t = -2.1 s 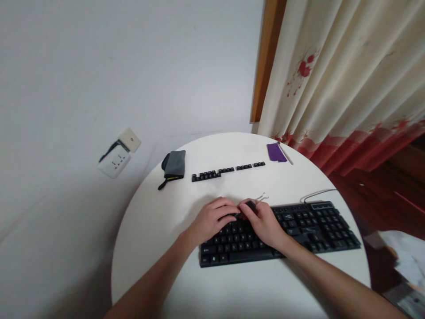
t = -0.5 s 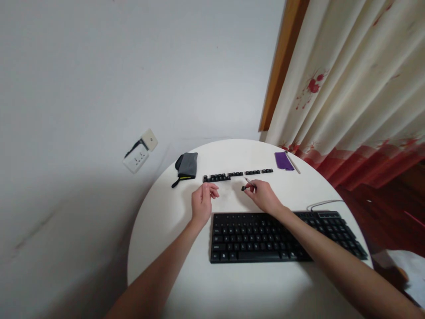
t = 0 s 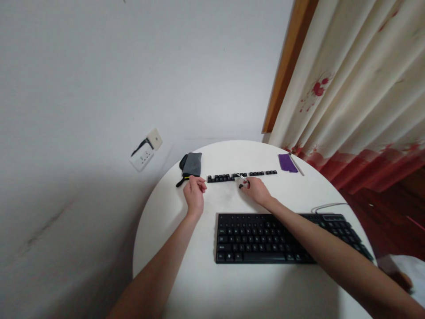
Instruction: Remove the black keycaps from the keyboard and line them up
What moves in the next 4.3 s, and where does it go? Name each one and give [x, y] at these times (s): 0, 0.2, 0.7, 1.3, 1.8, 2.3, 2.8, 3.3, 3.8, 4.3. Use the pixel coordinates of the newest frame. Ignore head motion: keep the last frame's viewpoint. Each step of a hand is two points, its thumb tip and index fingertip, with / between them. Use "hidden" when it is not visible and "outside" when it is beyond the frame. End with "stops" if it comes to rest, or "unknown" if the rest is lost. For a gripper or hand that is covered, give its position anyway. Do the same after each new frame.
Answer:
wire keycap puller with black handle: [247, 183] [247, 182] [243, 178] [241, 177] [244, 177] [284, 183] [282, 206] [274, 214] [269, 208] [273, 201]
black keycap: [240, 186] [240, 185] [238, 179] stops
left hand: [192, 175]/[204, 182] [192, 175]/[203, 182] [193, 175]/[204, 182] [194, 175]/[206, 183] [193, 174]/[205, 182] [193, 175]/[203, 182] [214, 181]/[221, 191] [223, 188]/[229, 197] [225, 189]/[231, 199] [234, 195]/[236, 202]
right hand: [243, 188]/[244, 186] [243, 188]/[246, 189] [242, 182]/[242, 182] [240, 181]/[240, 182] [242, 180]/[241, 181] [282, 176]/[272, 180] [274, 205]/[274, 209] [267, 220]/[268, 224] [264, 211]/[271, 223] [267, 202]/[267, 215]

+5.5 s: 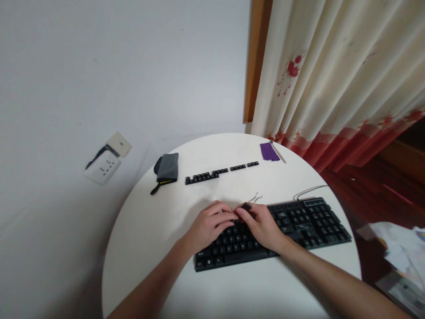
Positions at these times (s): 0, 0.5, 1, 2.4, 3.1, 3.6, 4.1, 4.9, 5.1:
wire keycap puller with black handle: [246, 206] [250, 204] [246, 216] [232, 176] [229, 174] [227, 173] [227, 173] [271, 186] [266, 200]
black keycap: [236, 219] [235, 218] [232, 216] [224, 179] [222, 176] stops
left hand: [232, 222]/[239, 220] [231, 218]/[235, 217] [232, 220]/[230, 216] [192, 191]/[204, 199] [194, 191]/[205, 200] [197, 191]/[207, 200] [197, 192]/[207, 201] [200, 194]/[209, 205] [201, 196]/[210, 207]
right hand: [238, 209]/[238, 221] [241, 204]/[239, 213] [235, 219]/[232, 217] [229, 182]/[229, 179] [226, 179]/[227, 178] [226, 178]/[226, 178] [226, 178]/[226, 178] [269, 178]/[259, 182] [260, 195]/[258, 202]

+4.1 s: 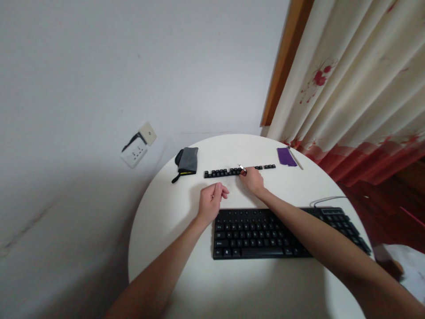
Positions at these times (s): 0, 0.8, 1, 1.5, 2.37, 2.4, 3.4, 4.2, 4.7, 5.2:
wire keycap puller with black handle: [244, 172] [294, 187] [287, 200] [281, 204] [272, 202] [272, 202] [274, 201] [267, 205] [269, 203] [266, 205]
black keycap: hidden hidden hidden hidden hidden hidden [263, 211] [254, 211] stops
left hand: [221, 184]/[228, 194] [224, 186]/[230, 198] [224, 188]/[230, 200] [225, 189]/[231, 201] [234, 194]/[236, 205] [234, 194]/[237, 206] [252, 216]/[252, 208] [250, 215]/[252, 211] [250, 212]/[253, 212] [252, 215]/[256, 214]
right hand: [242, 176]/[241, 176] [292, 179]/[280, 182] [281, 195]/[277, 201] [276, 209]/[273, 215] [268, 204]/[267, 214] [268, 204]/[267, 213] [268, 201]/[261, 209] [260, 207]/[251, 209] [262, 204]/[253, 208] [259, 207]/[253, 212]

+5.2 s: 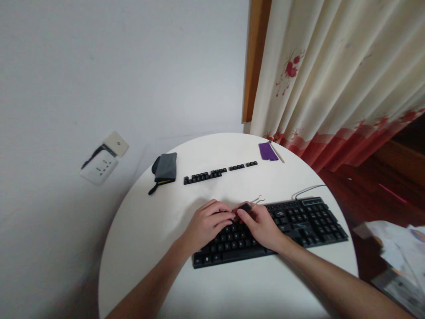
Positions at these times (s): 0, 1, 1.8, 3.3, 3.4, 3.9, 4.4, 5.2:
wire keycap puller with black handle: [245, 207] [245, 208] [248, 205] [236, 177] [235, 177] [232, 174] stops
black keycap: [235, 218] [234, 219] [232, 220] [228, 181] [227, 181] [225, 176] stops
left hand: [231, 220]/[236, 218] [231, 222]/[237, 219] [231, 222]/[232, 219] [200, 197]/[210, 202] stops
right hand: [238, 211]/[233, 216] [237, 212]/[232, 217] [239, 208]/[238, 214] [232, 183]/[231, 181] [231, 182]/[231, 180] [229, 179]/[230, 179] stops

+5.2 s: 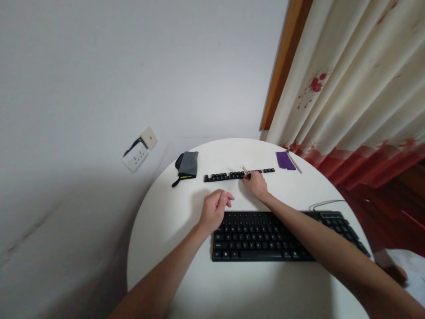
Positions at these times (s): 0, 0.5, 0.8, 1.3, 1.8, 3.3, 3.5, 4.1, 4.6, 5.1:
wire keycap puller with black handle: [248, 175] [296, 186] [310, 207] [289, 212] [286, 212] [262, 206] [263, 209] [264, 208] [267, 206] [265, 213]
black keycap: hidden hidden hidden hidden hidden [248, 211] [250, 212] [254, 215] [255, 217] [253, 212]
left hand: [226, 193]/[233, 201] [227, 194]/[233, 202] [229, 194]/[234, 202] [230, 194]/[235, 203] [230, 195]/[235, 204] [247, 215]/[247, 209] [247, 215]/[248, 211] [250, 218]/[256, 216] [250, 219]/[255, 219] [251, 217]/[249, 211]
right hand: [245, 180]/[245, 180] [297, 179]/[286, 184] [304, 205]/[301, 207] [281, 215]/[280, 220] [279, 216]/[278, 220] [254, 206]/[251, 214] [257, 208]/[248, 210] [258, 208]/[254, 219] [260, 205]/[256, 216] [257, 214]/[253, 216]

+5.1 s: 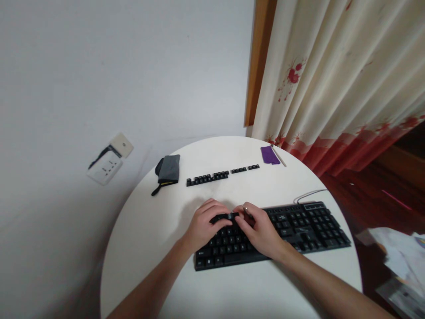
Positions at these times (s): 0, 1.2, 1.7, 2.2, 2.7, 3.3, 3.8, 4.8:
wire keycap puller with black handle: [247, 214] [243, 179] [240, 177] [236, 174] [236, 174] [236, 174] [282, 178] [273, 211]
black keycap: [232, 216] [236, 183] [233, 180] [231, 177] stops
left hand: [232, 221]/[230, 215] [207, 201]/[218, 206] [208, 202]/[218, 208] [210, 202]/[219, 208] stops
right hand: [238, 217]/[235, 219] [240, 184]/[238, 182] [237, 183]/[238, 182] [234, 180]/[235, 179] [234, 179]/[234, 178] [234, 179]/[234, 179] [280, 172]/[271, 175] [267, 215]/[268, 219]

